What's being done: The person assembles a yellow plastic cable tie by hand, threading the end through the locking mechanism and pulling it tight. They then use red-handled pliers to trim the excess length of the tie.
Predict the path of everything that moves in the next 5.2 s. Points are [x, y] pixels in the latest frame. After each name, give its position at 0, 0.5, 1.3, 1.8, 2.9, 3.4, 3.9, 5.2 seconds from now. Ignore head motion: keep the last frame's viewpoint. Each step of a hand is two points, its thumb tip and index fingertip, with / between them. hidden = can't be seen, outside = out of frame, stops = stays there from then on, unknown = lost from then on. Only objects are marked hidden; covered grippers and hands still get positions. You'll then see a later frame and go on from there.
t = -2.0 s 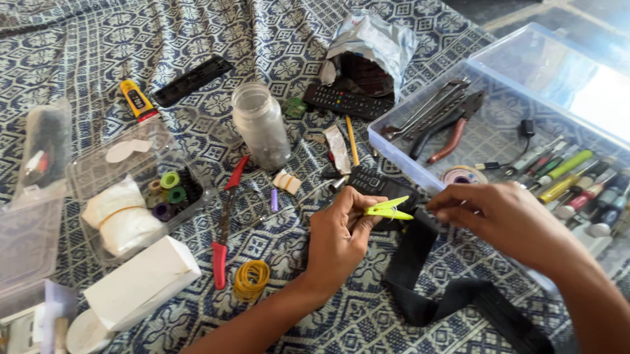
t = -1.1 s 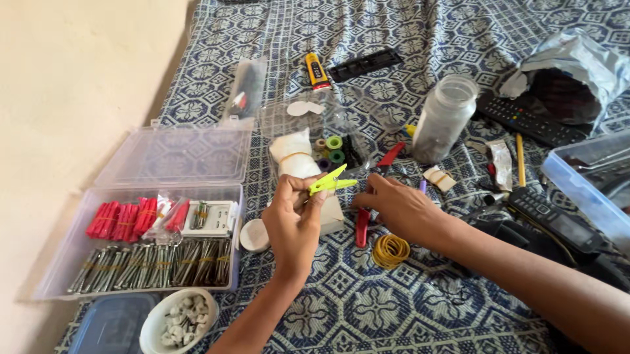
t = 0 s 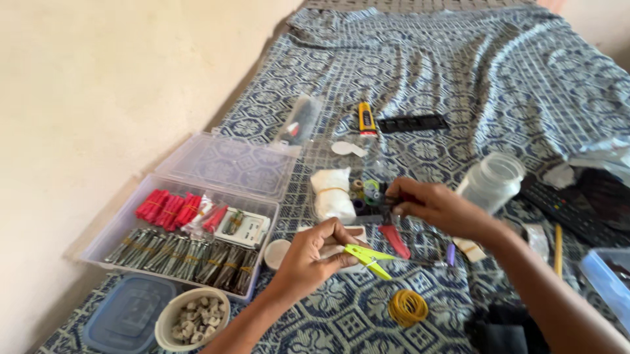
yellow-green plastic clip: [367, 259] [359, 241] [356, 229] [325, 212] [324, 222] [326, 225] [335, 233] [333, 232]
red-handled pliers: [388, 220] [366, 231] [362, 217] [374, 240] [357, 244] [357, 242] [364, 254] [360, 253]
left hand: [358, 259]/[354, 248] [345, 241]/[338, 234] [339, 233]/[332, 224] [314, 217]/[309, 213] [317, 229]/[316, 218] [319, 233]/[315, 221] [329, 238]/[323, 230] [336, 238]/[337, 223]
right hand: [394, 210]/[393, 208] [375, 228]/[378, 226] [382, 251]/[375, 207] [392, 267]/[380, 234] [380, 272]/[382, 235] [380, 268]/[372, 243] [383, 285]/[383, 243] [368, 271]/[385, 261]

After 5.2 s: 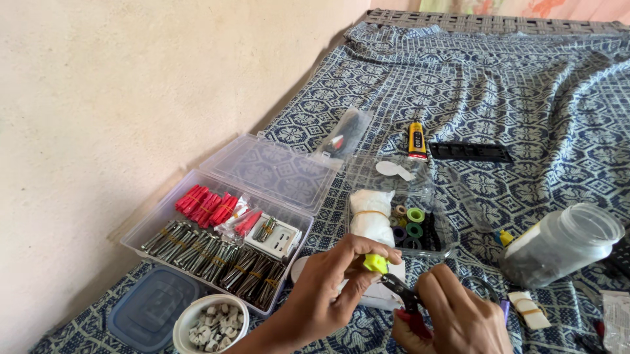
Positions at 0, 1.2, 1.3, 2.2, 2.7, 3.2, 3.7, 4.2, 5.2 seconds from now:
yellow-green plastic clip: [375, 264] [356, 254] [352, 254] [354, 253] [351, 254] [355, 257] [364, 255] [365, 255] [353, 246]
red-handled pliers: [407, 298] [379, 295] [376, 294] [376, 295] [364, 298] [369, 298] [366, 292] [393, 294] [388, 276]
left hand: [377, 271]/[382, 254] [355, 255]/[351, 251] [353, 254]/[350, 249] [357, 257]/[354, 252] [354, 263]/[350, 258] [352, 265]/[355, 259] [362, 261]/[356, 256] [361, 253]/[361, 250] [352, 243]/[352, 233]
right hand: [404, 307]/[425, 300] [361, 314]/[368, 306] [358, 312]/[361, 304] [354, 306]/[351, 310] [340, 311]/[352, 326] [347, 316]/[375, 332] [361, 324]/[386, 297] [394, 306]/[397, 287] [397, 264]/[408, 250]

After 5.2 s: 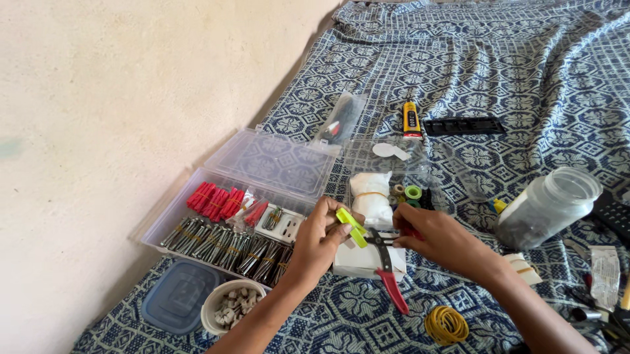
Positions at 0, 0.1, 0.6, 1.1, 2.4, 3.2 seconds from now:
yellow-green plastic clip: [351, 227] [349, 228] [352, 228] [353, 228] [365, 244] [366, 249]
red-handled pliers: [387, 252] [388, 252] [397, 253] [401, 263] [438, 271] [431, 268]
left hand: [350, 225]/[349, 215] [347, 224]/[345, 214] [349, 227]/[347, 216] [349, 227]/[347, 215] [363, 241]/[364, 229] [366, 249]/[366, 234]
right hand: [394, 240]/[404, 226] [392, 241]/[401, 224] [396, 291]/[402, 243] [390, 304]/[409, 270] [466, 319]/[455, 288] [462, 321]/[451, 288]

